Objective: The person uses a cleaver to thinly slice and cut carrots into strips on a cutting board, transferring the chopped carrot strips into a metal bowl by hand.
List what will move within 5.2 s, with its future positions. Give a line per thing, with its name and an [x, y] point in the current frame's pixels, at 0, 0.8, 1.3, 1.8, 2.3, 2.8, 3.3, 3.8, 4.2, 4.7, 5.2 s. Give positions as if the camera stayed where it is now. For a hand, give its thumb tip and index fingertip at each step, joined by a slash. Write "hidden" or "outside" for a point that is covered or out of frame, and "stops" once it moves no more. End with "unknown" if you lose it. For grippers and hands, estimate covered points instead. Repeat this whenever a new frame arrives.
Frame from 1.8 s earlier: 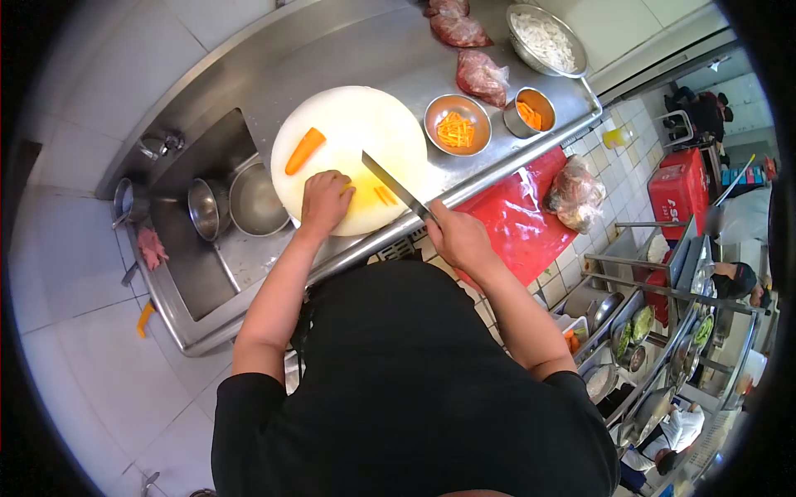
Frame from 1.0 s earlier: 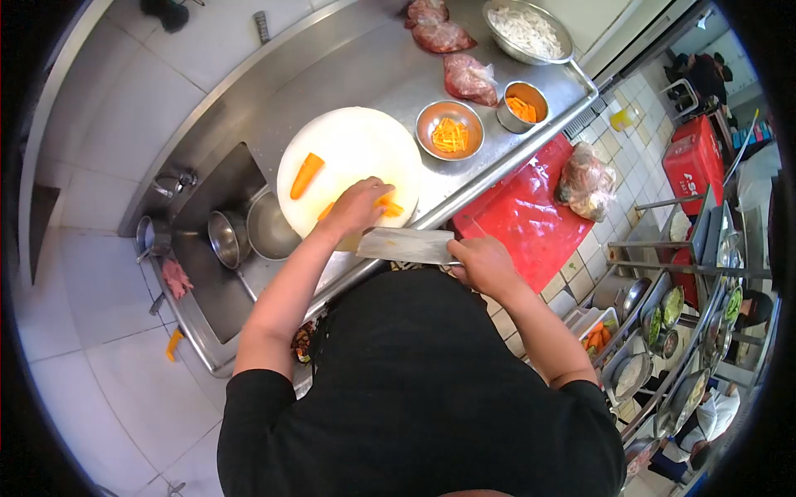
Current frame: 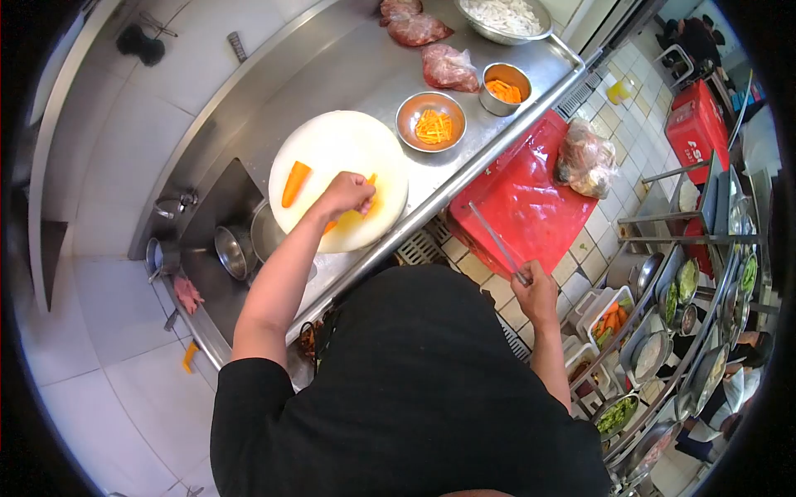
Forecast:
steel cleaver: [495, 239] [495, 251] [486, 238] [495, 224] [384, 207] [379, 205] stops
rectangular carrot block: [330, 226] [330, 226] [330, 226] [327, 217] [349, 207] stops
left hand: [372, 188]/[367, 194] [367, 214]/[358, 210] [383, 128]/[381, 111] [321, 228]/[328, 200] [357, 220]/[346, 201] stops
right hand: [515, 273]/[524, 269] [512, 286]/[523, 282] [504, 273]/[514, 270] [501, 259]/[502, 254] [410, 230]/[414, 226] [405, 227]/[414, 225] stops

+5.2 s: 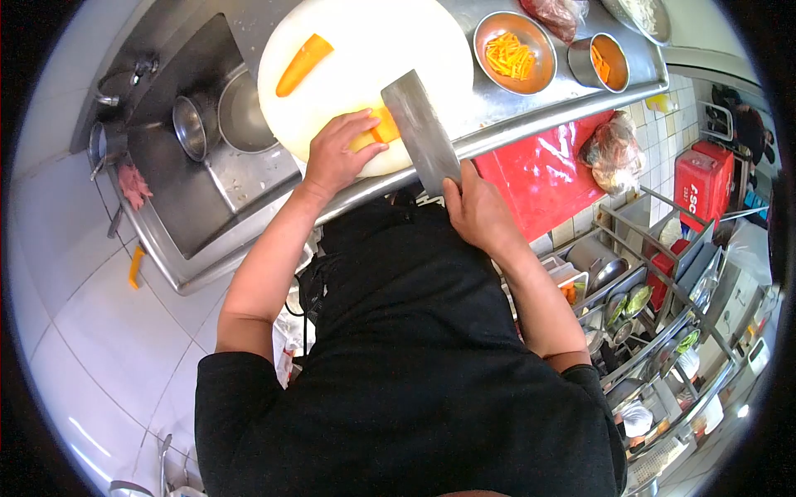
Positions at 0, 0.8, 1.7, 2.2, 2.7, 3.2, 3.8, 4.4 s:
steel cleaver: [422, 132] [420, 136] [424, 132] [422, 129] [422, 128] [421, 128] [422, 134] [462, 145]
left hand: [382, 143]/[374, 118] [382, 143]/[374, 119] [374, 143]/[371, 120] [377, 144]/[371, 123] [377, 145]/[371, 121] [379, 144]/[372, 123] [379, 145]/[372, 124] [434, 115]/[422, 106]
right hand: [447, 178]/[460, 172] [443, 179]/[457, 176] [446, 173]/[451, 168] [446, 173]/[452, 169] [447, 171]/[454, 170] [445, 171]/[457, 170] [448, 175]/[452, 161] [480, 202]/[477, 186]

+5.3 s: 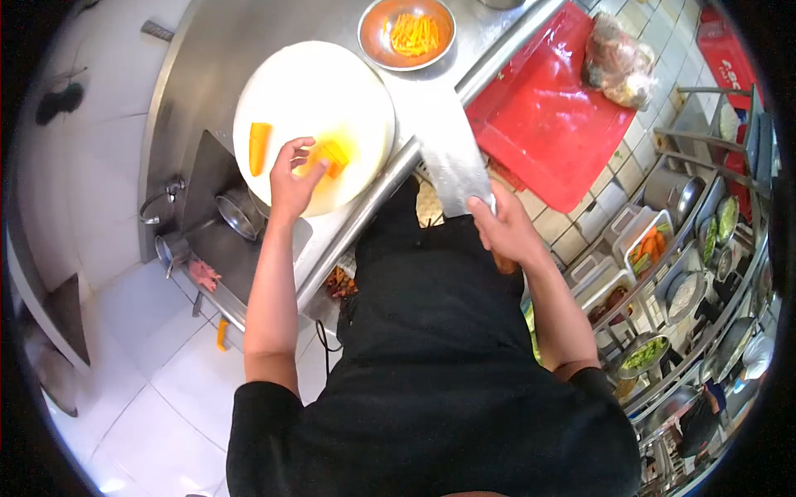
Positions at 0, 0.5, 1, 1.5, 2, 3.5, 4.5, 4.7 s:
steel cleaver: [448, 149] [380, 163] [375, 160] [375, 161] [373, 157] [374, 156] [391, 160] [390, 158]
rectangular carrot block: [332, 158] [339, 161] [339, 162] [340, 162] [340, 161] [340, 162] [350, 154] [350, 154]
left hand: [323, 157]/[314, 142] [341, 180]/[326, 161] [341, 181]/[327, 160] [343, 181]/[329, 160] [344, 179]/[331, 159] [346, 180]/[332, 159] [350, 175]/[338, 153] [350, 174]/[338, 153]
right hand: [473, 193]/[468, 180] [407, 199]/[419, 202] [403, 196]/[416, 196] [401, 196]/[412, 191] [402, 188]/[415, 184] [406, 186]/[422, 182] [413, 192]/[417, 194] [411, 191]/[417, 192]

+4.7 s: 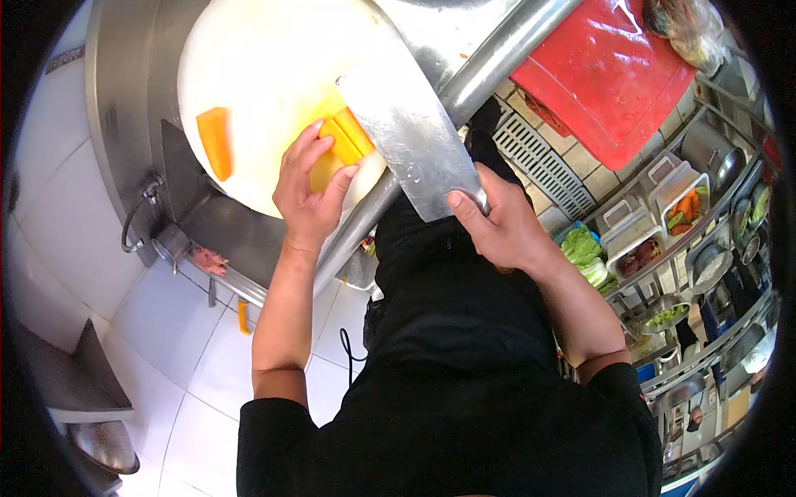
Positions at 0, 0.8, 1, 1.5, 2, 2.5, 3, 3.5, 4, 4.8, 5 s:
steel cleaver: [410, 137] [406, 135] [408, 137] [412, 148] [417, 146] [419, 144] [434, 146] [466, 87] [659, 122] [536, 152] [447, 159]
rectangular carrot block: [347, 137] [350, 138] [350, 137] [349, 137] [351, 133] [351, 130] [355, 126] [346, 123] [337, 120] [337, 120] [333, 129]
thin carrot strip: hidden hidden hidden hidden hidden [362, 122] [375, 117] [381, 49] outside hidden hidden
left hand: [351, 161]/[328, 136] [352, 162]/[331, 136] [353, 163]/[333, 135] [353, 162]/[331, 136] [353, 161]/[333, 135] [353, 157]/[334, 132] [355, 157]/[335, 134] [350, 106]/[306, 74] outside [319, 172]/[294, 121] [332, 167]/[301, 117]
right hand: [449, 193]/[454, 184] [447, 192]/[457, 172] [449, 194]/[458, 175] [453, 199]/[451, 186] [452, 200]/[447, 182] [448, 200]/[442, 187] [463, 202]/[455, 186] [514, 191]/[517, 172] [646, 221]/[634, 197] [557, 224]/[557, 190] [498, 221]/[502, 200]

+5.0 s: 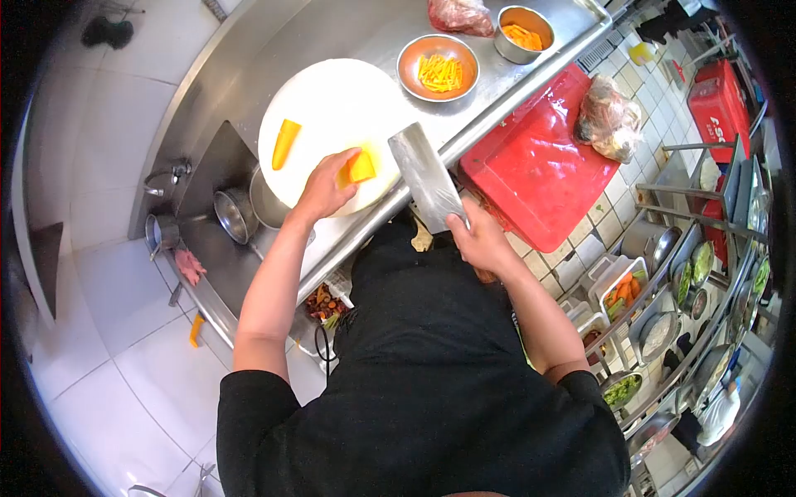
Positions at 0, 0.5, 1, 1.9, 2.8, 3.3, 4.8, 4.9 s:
steel cleaver: [427, 178] [393, 168] [394, 165] [390, 167] [387, 167] [385, 168] [393, 163] [393, 164]
left hand: [356, 182]/[353, 144] [365, 178]/[357, 156] [366, 177]/[361, 157] [366, 180]/[351, 160] stops
right hand: [451, 214]/[454, 211] [421, 198]/[432, 195] [422, 196]/[434, 193] [418, 194]/[430, 188] [413, 197]/[425, 191] [411, 198]/[424, 192] [414, 191]/[420, 186] [415, 192]/[421, 187]

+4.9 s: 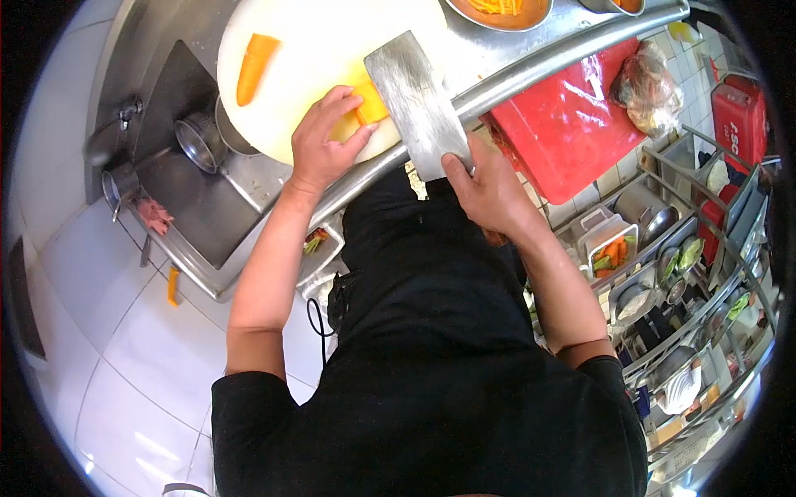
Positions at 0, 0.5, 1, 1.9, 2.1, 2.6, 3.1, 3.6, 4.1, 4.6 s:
steel cleaver: [418, 106] [415, 105] [423, 111] [600, 138] [591, 152] [474, 134] [436, 126] [434, 124] stops
rectangular carrot block: [371, 103] [370, 102] [369, 103] [387, 106] [387, 106] [387, 106] [399, 98] stops
thin carrot strip: hidden hidden [383, 98] outside hidden hidden hidden hidden hidden hidden
left hand: [369, 122]/[356, 96] [367, 123]/[357, 96] [367, 121]/[357, 95] outside outside [365, 121]/[355, 86] [375, 122]/[366, 90] [378, 122]/[370, 91] stops
right hand: [448, 153]/[452, 142] [447, 151]/[458, 143] [450, 154]/[445, 146] [587, 193]/[577, 180] [580, 200]/[571, 187] [491, 184]/[483, 178] [464, 172]/[453, 170] [457, 173]/[458, 168] [463, 171]/[468, 163] [458, 173]/[469, 167]

